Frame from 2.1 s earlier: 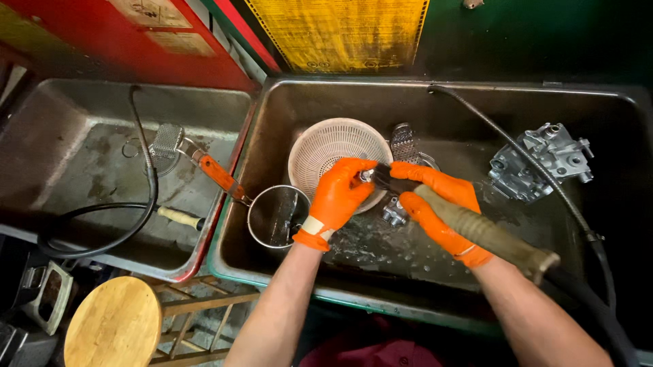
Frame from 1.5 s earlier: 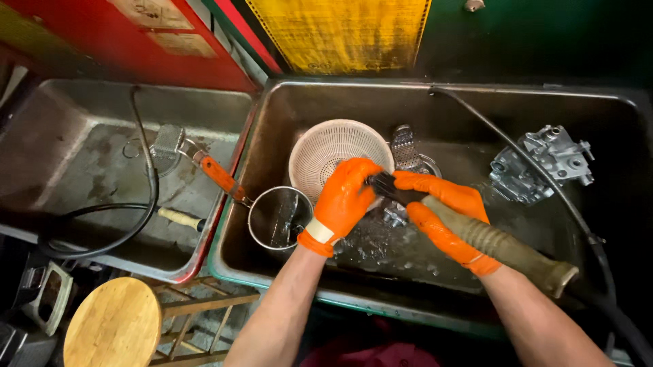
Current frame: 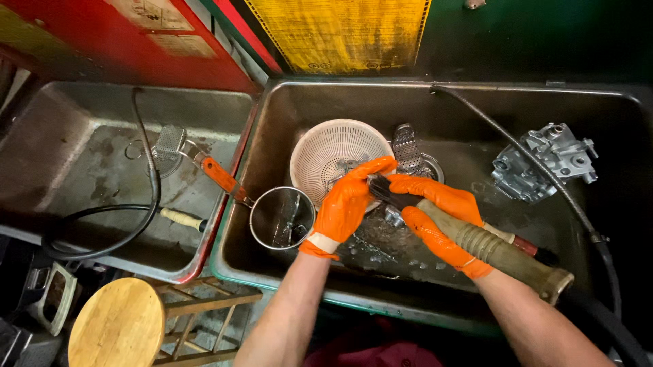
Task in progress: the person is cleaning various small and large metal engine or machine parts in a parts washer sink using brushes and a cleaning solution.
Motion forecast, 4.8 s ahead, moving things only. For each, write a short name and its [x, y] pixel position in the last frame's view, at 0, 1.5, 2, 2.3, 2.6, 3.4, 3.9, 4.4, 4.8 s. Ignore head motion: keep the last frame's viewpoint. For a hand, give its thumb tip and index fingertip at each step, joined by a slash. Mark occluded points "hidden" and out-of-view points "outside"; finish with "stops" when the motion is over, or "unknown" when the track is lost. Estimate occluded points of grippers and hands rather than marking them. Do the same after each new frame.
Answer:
hose-fed cleaning brush with beige handle: [467, 236] [446, 236] [438, 246] [446, 253] [452, 259] [475, 258] [479, 251] [503, 238] [478, 244]
small round metal fitting: hidden [369, 193] [368, 192] [374, 183] [377, 182] [377, 182] [377, 182] hidden hidden
small cast aluminum housing with ports: [394, 217] [394, 217] [394, 217] [394, 217] [394, 217] [417, 217] [427, 216] [414, 192] [396, 191]
left hand: [374, 182]/[385, 161] [366, 168]/[379, 171] [363, 181]/[369, 174] [365, 190]/[367, 186] [319, 210]/[312, 199] [409, 212]/[409, 209] [416, 221]/[416, 214] [397, 171]/[414, 179] [379, 168]/[396, 171]
right hand: [406, 210]/[394, 185] [384, 224]/[381, 192] [401, 220]/[395, 203] [419, 214]/[416, 212] [430, 225]/[430, 235] [446, 224]/[444, 246] [451, 222]/[446, 238] [445, 221]/[439, 201] [420, 226]/[424, 226]

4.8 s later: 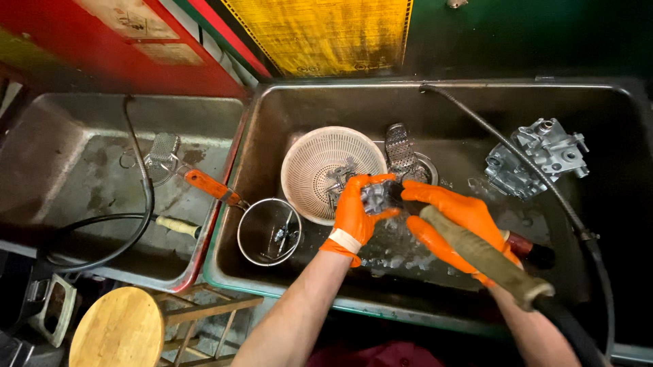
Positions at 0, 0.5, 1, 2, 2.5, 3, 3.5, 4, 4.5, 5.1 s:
hose-fed cleaning brush with beige handle: [467, 245] [449, 246] [461, 252] [430, 281] [439, 253] [441, 242] [443, 252] [458, 263] [457, 243] [447, 256]
small cast aluminum housing with ports: [377, 197] [373, 193] [375, 190] [372, 198] [377, 180] [369, 182] [370, 182] [375, 177] [372, 182] [379, 170]
left hand: [370, 169]/[387, 172] [368, 171]/[382, 177] [364, 169]/[377, 179] [371, 177]/[374, 193] [371, 159]/[388, 165] [357, 165]/[375, 159] [358, 164]/[380, 157] [367, 158]/[390, 158] [371, 171]/[380, 159] [363, 155]/[375, 154]
right hand: [409, 228]/[413, 228] [405, 232]/[407, 220] [411, 240]/[412, 218] [403, 234]/[396, 209] [388, 225]/[382, 206] [389, 212]/[379, 196] [384, 221]/[381, 204] [396, 215]/[388, 207] [407, 209]/[398, 203] [404, 205]/[407, 193]

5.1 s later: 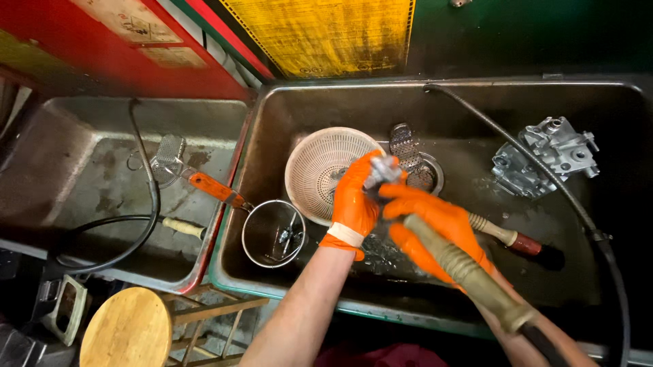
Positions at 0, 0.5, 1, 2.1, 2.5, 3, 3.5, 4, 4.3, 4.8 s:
hose-fed cleaning brush with beige handle: [451, 259] [481, 252] [488, 249] [442, 258] [429, 258] [448, 256] [489, 250] [483, 250] [475, 243] [480, 237]
small cast aluminum housing with ports: [382, 171] [366, 178] [369, 176] [370, 177] [378, 185] [372, 185] [363, 180] [364, 182] [373, 176] [391, 176]
left hand: [366, 156]/[378, 155] [354, 166]/[362, 159] [359, 165]/[364, 164] [351, 168]/[355, 157] [369, 170]/[369, 160] [369, 165]/[375, 165] [354, 164]/[364, 168] [355, 162]/[361, 164] [362, 170]/[365, 154] [379, 179]/[390, 167]
right hand: [406, 207]/[410, 195] [422, 206]/[405, 201] [419, 210]/[405, 193] [398, 207]/[395, 191] [396, 206]/[398, 185] [400, 217]/[407, 188] [411, 220]/[414, 193] [417, 212]/[416, 187] [416, 202]/[415, 178] [414, 212]/[423, 181]

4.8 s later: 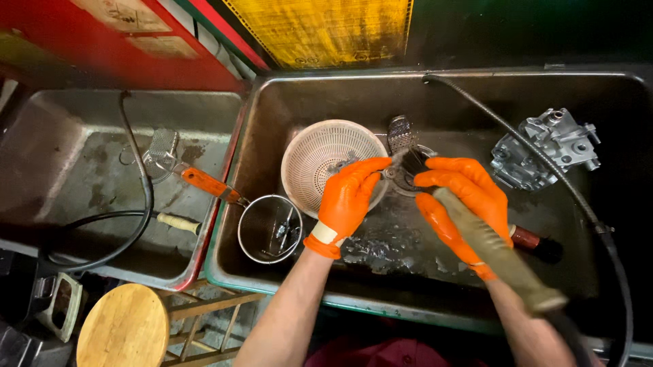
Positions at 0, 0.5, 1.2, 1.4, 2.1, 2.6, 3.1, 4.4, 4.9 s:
hose-fed cleaning brush with beige handle: [482, 234] [491, 251] [461, 257] [462, 248] [478, 266] [459, 252] [462, 261] [505, 249] [457, 251]
small cast aluminum housing with ports: [391, 171] [366, 181] [366, 186] [366, 184] [351, 192] [362, 191] [365, 185] stops
left hand: [378, 174]/[389, 162] [354, 158]/[365, 147] [350, 154]/[365, 152] [353, 159]/[368, 161] [357, 162]/[370, 162] [347, 162]/[363, 165] [348, 159]/[361, 166] [357, 150]/[367, 162] [344, 157]/[360, 160]
right hand: [415, 208]/[424, 176] [407, 215]/[405, 199] [399, 210]/[392, 204] [402, 214]/[399, 199] [397, 226]/[390, 218] [392, 226]/[388, 207] [390, 228]/[387, 216] [412, 220]/[404, 210] [394, 229]/[387, 209]

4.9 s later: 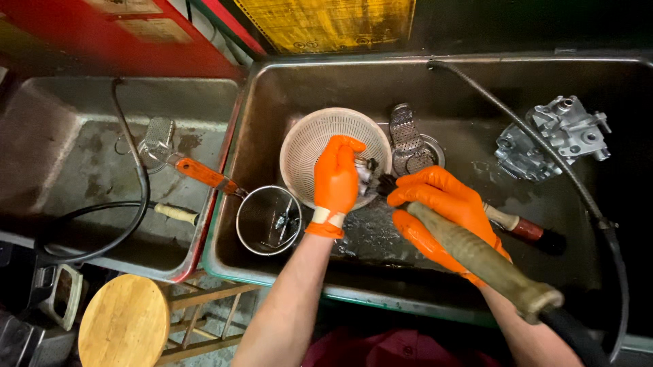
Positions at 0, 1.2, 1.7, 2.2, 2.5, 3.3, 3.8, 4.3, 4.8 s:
hose-fed cleaning brush with beige handle: hidden hidden [520, 247] hidden [470, 248] hidden [449, 256] [404, 256] [404, 256]
small cast aluminum housing with ports: [364, 175] [353, 181] [366, 181] [374, 163] [376, 160] [368, 166] [364, 161] [367, 170] [387, 171]
left hand: [347, 147]/[364, 151] [347, 157]/[368, 161] [365, 158]/[375, 158] [364, 153]/[375, 149] [367, 143]/[371, 144] [360, 146]/[366, 154] [350, 143]/[353, 149] [346, 145]/[349, 141] [373, 160]/[367, 154]
right hand: [399, 223]/[392, 203] [413, 206]/[409, 195] [422, 211]/[416, 200] [411, 203]/[407, 189] [403, 204]/[403, 185] [397, 220]/[397, 199] [413, 255]/[401, 239] [443, 244]/[424, 233] [398, 182]/[390, 165]

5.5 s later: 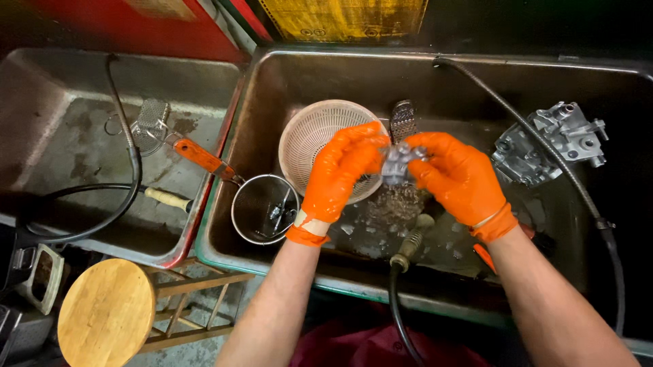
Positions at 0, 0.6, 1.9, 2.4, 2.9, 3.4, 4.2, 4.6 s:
small cast aluminum housing with ports: [400, 163] [411, 154] [385, 172] [379, 166] [368, 163] [357, 165] [358, 164] [366, 165]
orange-handled pick tool: [485, 257] [485, 257] hidden [421, 166] [397, 193] [378, 192] [389, 194] [398, 192]
left hand: [376, 158]/[376, 131] [392, 170]/[393, 160] [363, 152]/[400, 142] [363, 150]/[395, 139] [356, 158]/[375, 133] [329, 161]/[352, 133] [315, 161]/[350, 135] [326, 157]/[365, 135]
right hand: [413, 166]/[416, 132] [432, 154]/[425, 136] [467, 257]/[482, 254] [426, 171]/[428, 163] [399, 202]/[395, 186] [385, 207]/[391, 207] [393, 205]/[387, 191] [403, 199]/[397, 190]

